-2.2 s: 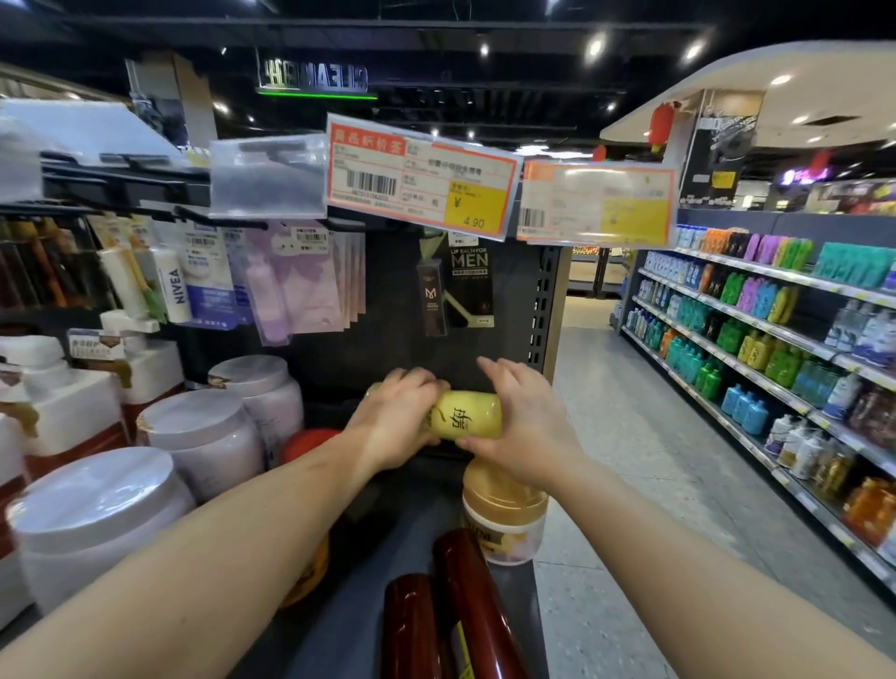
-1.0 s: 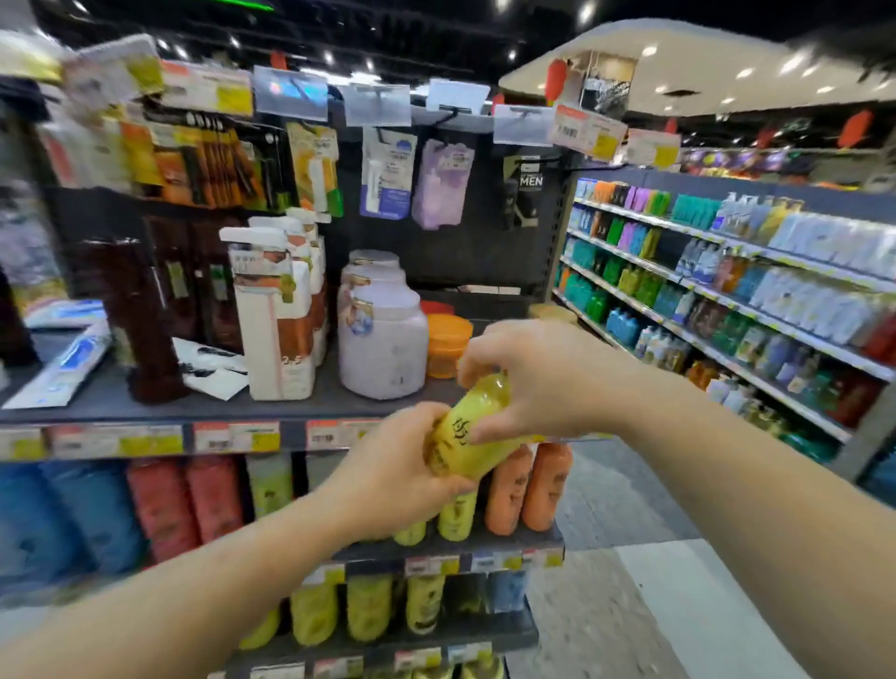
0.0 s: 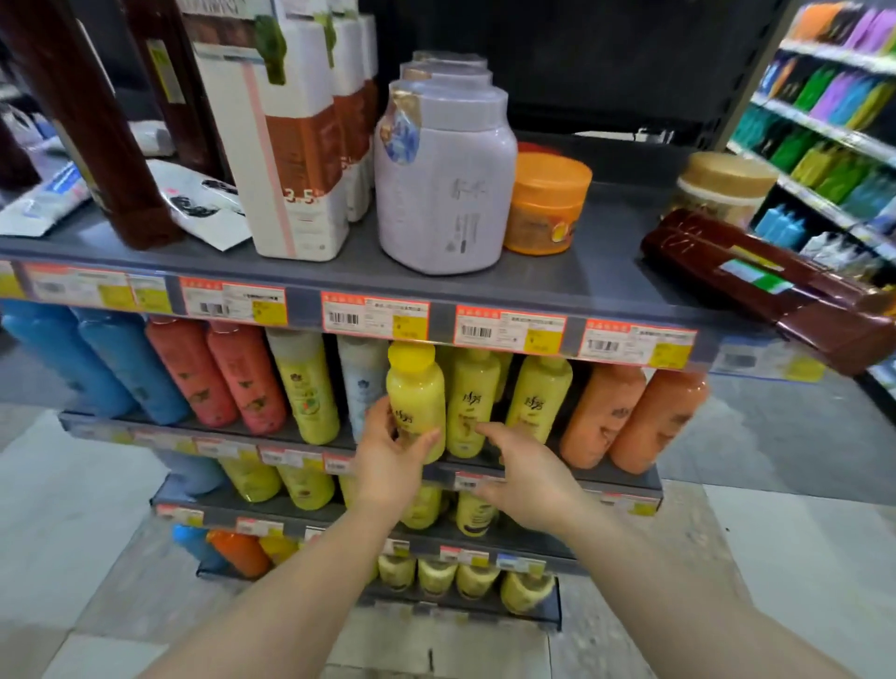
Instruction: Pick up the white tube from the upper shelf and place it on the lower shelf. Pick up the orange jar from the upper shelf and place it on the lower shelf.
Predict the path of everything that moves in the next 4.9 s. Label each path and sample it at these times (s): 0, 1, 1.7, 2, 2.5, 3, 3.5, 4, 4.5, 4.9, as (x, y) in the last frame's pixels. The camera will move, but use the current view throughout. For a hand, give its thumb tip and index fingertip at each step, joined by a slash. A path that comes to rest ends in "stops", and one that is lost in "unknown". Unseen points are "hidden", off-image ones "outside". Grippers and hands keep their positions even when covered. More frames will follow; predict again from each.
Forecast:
left hand: (436, 431)/(408, 398) (434, 431)/(412, 424) (439, 441)/(405, 425) (475, 456)/(439, 429) (499, 444)/(465, 427) (487, 433)/(466, 435) (493, 441)/(471, 436) (533, 429)/(502, 390) (594, 334)/(576, 274) (654, 259)/(636, 197)
right hand: (468, 479)/(473, 413) (455, 504)/(446, 439) (466, 522)/(460, 445) (492, 474)/(497, 436) (517, 458)/(545, 430) (515, 448)/(538, 432) (525, 454)/(552, 424) (547, 424)/(568, 391) (642, 313)/(648, 280) (701, 198)/(699, 163)

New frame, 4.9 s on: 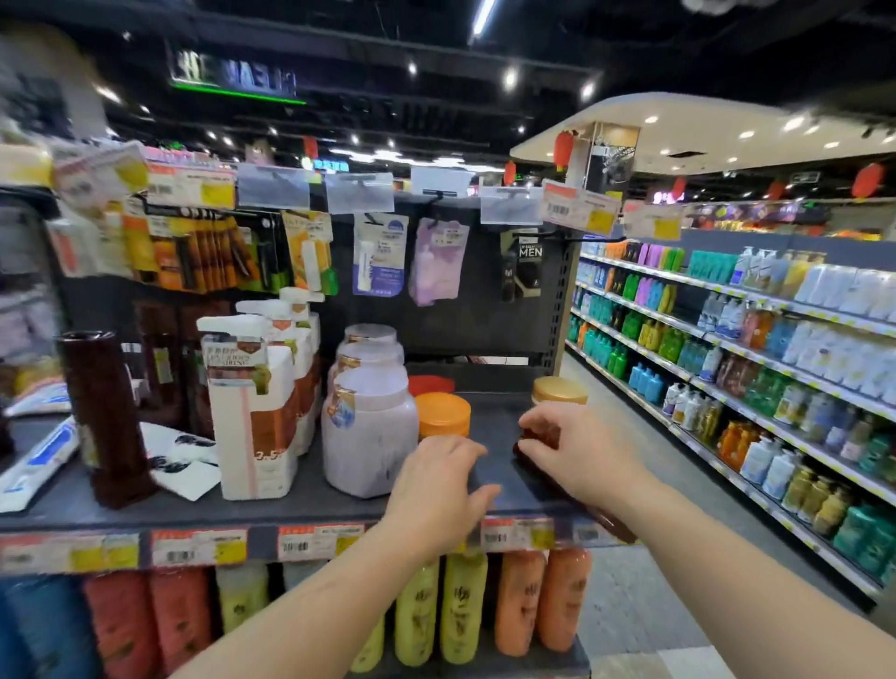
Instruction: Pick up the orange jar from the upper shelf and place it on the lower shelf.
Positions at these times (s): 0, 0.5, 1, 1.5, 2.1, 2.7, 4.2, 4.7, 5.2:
brown bottle with green sticker: (605, 518) (605, 518) (584, 490) (560, 464) (511, 406) (483, 397) outside outside outside
brown bottle with yellow sticker: (581, 452) (581, 452) (588, 464) (579, 463) (552, 407) (535, 399) outside (28, 412) (17, 409)
left hand: (502, 481)/(487, 438) (549, 477)/(539, 423) (537, 477)/(564, 443) (526, 467)/(540, 430) (505, 436)/(499, 410) (498, 447)/(486, 414) outside outside outside
right hand: (519, 442)/(514, 421) (565, 421)/(551, 406) (594, 465)/(555, 424) (570, 464)/(540, 435) (540, 440)/(538, 413) (519, 461)/(511, 427) outside outside/(50, 425) outside/(18, 439)

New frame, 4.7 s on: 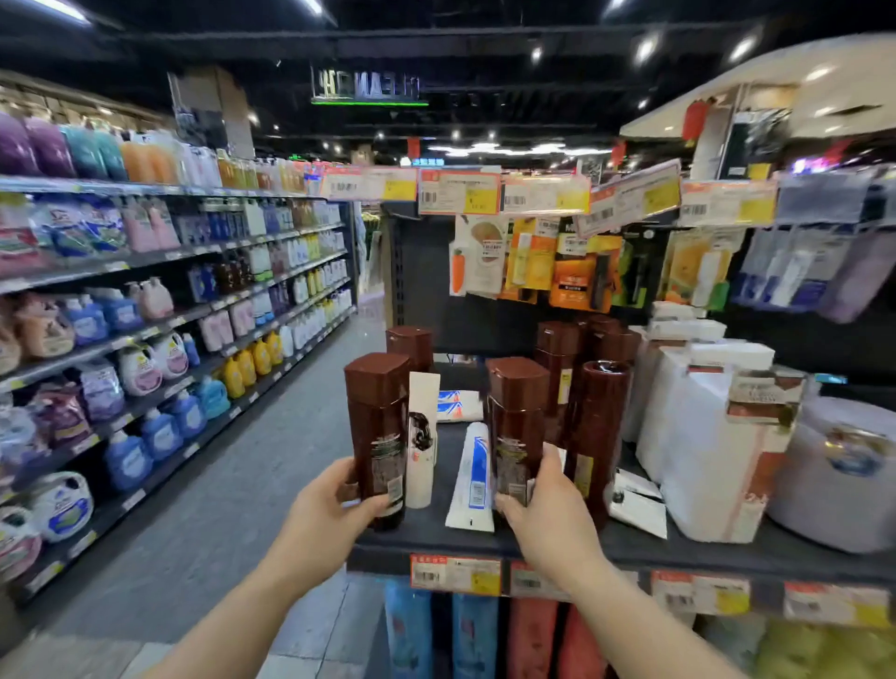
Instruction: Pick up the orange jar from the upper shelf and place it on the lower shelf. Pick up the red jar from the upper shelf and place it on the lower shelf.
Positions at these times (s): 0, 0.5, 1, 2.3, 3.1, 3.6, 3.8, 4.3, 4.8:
brown bottle with yellow sticker: (515, 437) (500, 433) (501, 432) (494, 430) stops
brown bottle with yellow sticker: (596, 442) (596, 442) (596, 442) (596, 442) (551, 451) (546, 455) (551, 455) (567, 446) (590, 447)
bunch of white tubes: (633, 500) (633, 500) (633, 500) (633, 500) (592, 484) (586, 482) (592, 493) (618, 503) (673, 513)
left hand: (386, 503)/(384, 464) (381, 502)/(383, 464) (386, 503)/(379, 455) (567, 524)/(536, 455) (579, 492)/(558, 449) (572, 498)/(552, 455) (574, 499)/(556, 454) (598, 493)/(577, 452) (621, 490)/(590, 451)
right hand: (496, 495)/(522, 449) (478, 489)/(495, 461) (478, 492)/(495, 469) (590, 508)/(631, 459) (583, 504)/(596, 451) (565, 502)/(586, 447) (586, 527)/(583, 465) (618, 530)/(614, 469) (708, 572)/(679, 489)

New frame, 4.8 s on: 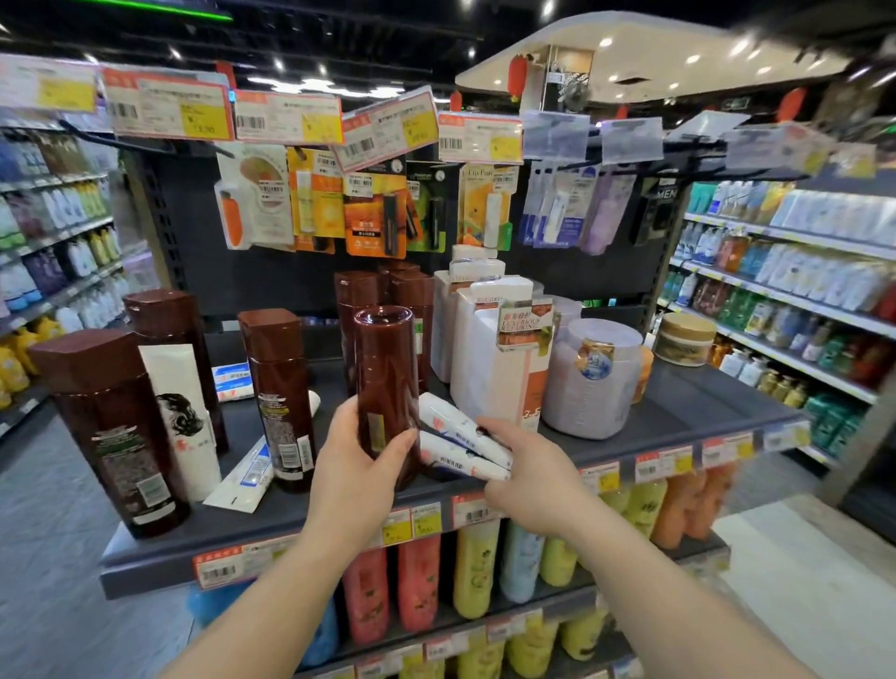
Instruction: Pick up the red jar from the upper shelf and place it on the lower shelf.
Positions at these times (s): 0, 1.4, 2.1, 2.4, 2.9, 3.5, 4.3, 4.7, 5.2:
brown bottle with yellow sticker: (386, 395) (410, 386) (424, 377) (425, 377) (422, 378) (419, 374) (364, 361) (366, 360) (366, 354)
bunch of white tubes: (463, 441) (705, 393) (675, 365) (671, 367) (670, 373) (677, 385) stops
left hand: (411, 432)/(386, 399) (428, 415)/(397, 390) (443, 408)/(410, 380) (442, 406)/(408, 377) (440, 410)/(409, 378) (437, 419)/(408, 382) (376, 404)/(348, 384) stops
right hand: (491, 485)/(470, 418) (708, 425)/(726, 393) (668, 390)/(690, 371) (665, 391)/(686, 372) (653, 392)/(688, 366) (456, 433)/(454, 388) (392, 441)/(389, 389) stops

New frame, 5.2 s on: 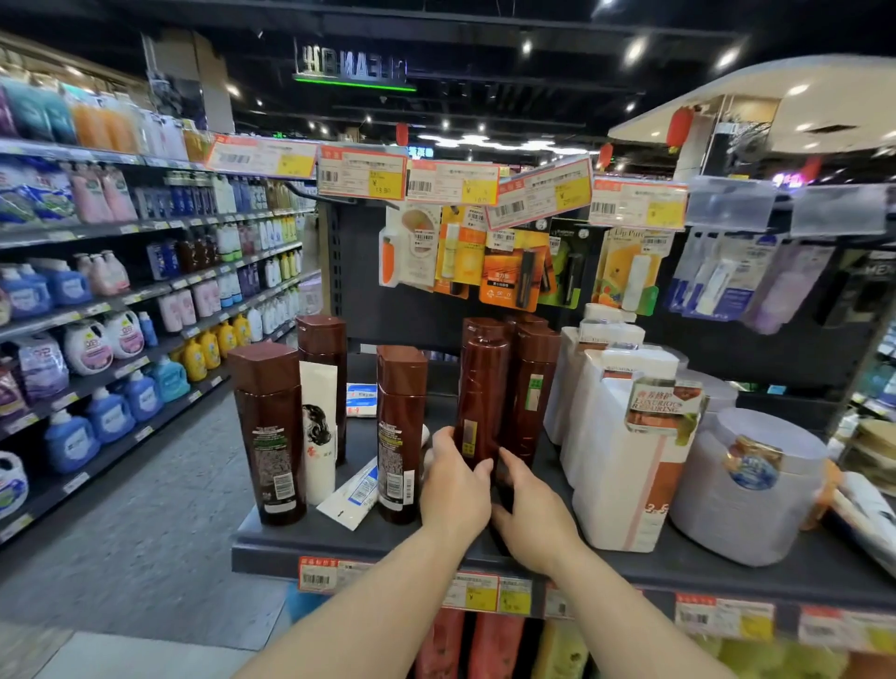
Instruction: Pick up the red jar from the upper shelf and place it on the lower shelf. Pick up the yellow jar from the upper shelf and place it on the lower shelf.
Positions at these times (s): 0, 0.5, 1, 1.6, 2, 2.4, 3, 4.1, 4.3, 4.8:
brown bottle with yellow sticker: (400, 434) (400, 434) (400, 434) (400, 434) (400, 434) (400, 434) (400, 434) (481, 435) stops
brown bottle with yellow sticker: (480, 402) (486, 421) (531, 450) (490, 409) (485, 403) (482, 404) (473, 378) stops
left hand: (488, 456)/(459, 428) (514, 449)/(507, 457) (517, 451)/(493, 449) (492, 461)/(472, 433) (483, 455)/(462, 430) (483, 455)/(462, 426) (425, 475)/(419, 460) (474, 500)/(471, 461) (474, 495)/(476, 461) (486, 494)/(476, 462)
right hand: (486, 500)/(497, 440) (500, 466)/(521, 435) (516, 374)/(550, 329) (485, 457)/(488, 438) (484, 452)/(483, 427) (481, 451)/(483, 426) (425, 507)/(444, 470) (464, 503)/(488, 471) (459, 497)/(475, 479) (463, 498)/(470, 476)

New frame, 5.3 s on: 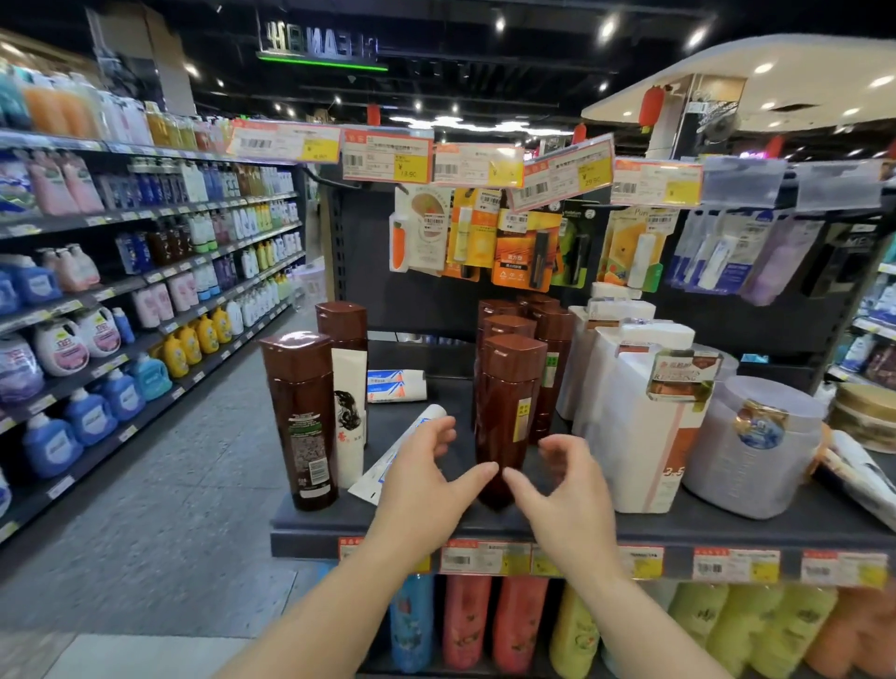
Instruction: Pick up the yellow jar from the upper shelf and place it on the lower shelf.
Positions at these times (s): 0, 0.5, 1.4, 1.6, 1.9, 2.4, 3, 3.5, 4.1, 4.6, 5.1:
brown bottle with green sticker: (304, 420) (304, 420) (389, 416) (502, 454) (606, 439) (577, 423) (560, 415) (561, 416) (560, 405) (563, 400) (562, 396)
left hand: (494, 464)/(456, 412) (346, 469)/(324, 445) (394, 502)/(375, 439) (462, 518)/(471, 480) (510, 494)/(505, 470) (496, 491)/(488, 470) (488, 497)/(482, 476) (488, 506)/(479, 483) stops
right hand: (503, 471)/(535, 442) (329, 481)/(344, 456) (367, 508)/(363, 439) (472, 520)/(502, 468) (568, 474)/(584, 433) (558, 457)/(571, 421) (544, 469)/(560, 433) (555, 479)/(578, 443) (508, 502)/(525, 455) (508, 496)/(526, 448) (505, 497)/(527, 444)

